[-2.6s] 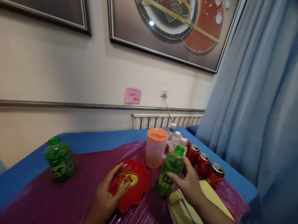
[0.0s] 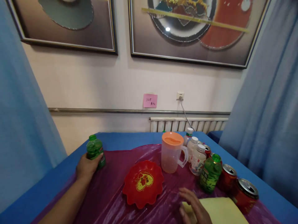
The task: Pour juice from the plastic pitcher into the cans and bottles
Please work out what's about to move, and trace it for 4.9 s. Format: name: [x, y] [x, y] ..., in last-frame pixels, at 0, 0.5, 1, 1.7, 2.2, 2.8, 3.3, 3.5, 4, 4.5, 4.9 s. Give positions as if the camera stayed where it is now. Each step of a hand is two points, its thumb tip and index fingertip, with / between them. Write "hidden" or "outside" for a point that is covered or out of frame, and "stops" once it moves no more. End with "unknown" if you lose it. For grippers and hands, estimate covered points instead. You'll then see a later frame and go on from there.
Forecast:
green plastic bottle: [96, 152] [138, 159] [135, 166] [136, 170] [136, 171] stops
clear plastic pitcher with orange lid: [171, 152] [171, 152] [167, 151] [166, 140] [161, 141] [158, 142] [157, 142] stops
left hand: [104, 153]/[97, 154] [141, 163]/[133, 155] [141, 171]/[136, 161] [143, 178]/[140, 164] [144, 179]/[141, 164] stops
right hand: [183, 206]/[181, 195] [182, 157]/[183, 154] [181, 137]/[183, 147] [171, 120]/[184, 124] [164, 120]/[178, 123] [162, 122]/[175, 124] stops

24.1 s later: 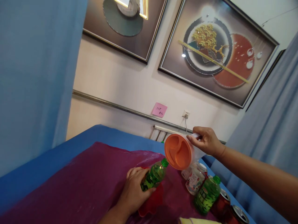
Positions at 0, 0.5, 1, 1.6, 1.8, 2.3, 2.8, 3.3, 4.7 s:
clear plastic pitcher with orange lid: [184, 151] [184, 150] [183, 151] [183, 150] [183, 150] [183, 151] [183, 151] [183, 152] [177, 161]
left hand: [151, 190]/[152, 171] [151, 189]/[151, 170] [151, 190]/[152, 170] [151, 190]/[151, 171] [152, 190]/[152, 170] [151, 190]/[152, 171] [151, 190]/[152, 171] [151, 191]/[152, 172] [154, 178]/[148, 164]
right hand: [187, 136]/[199, 141] [187, 137]/[199, 141] [187, 138]/[198, 141] [187, 137]/[198, 140] [187, 137]/[197, 141] [186, 138]/[197, 141] [186, 139]/[196, 141] [185, 140]/[196, 142] [188, 163]/[185, 167]

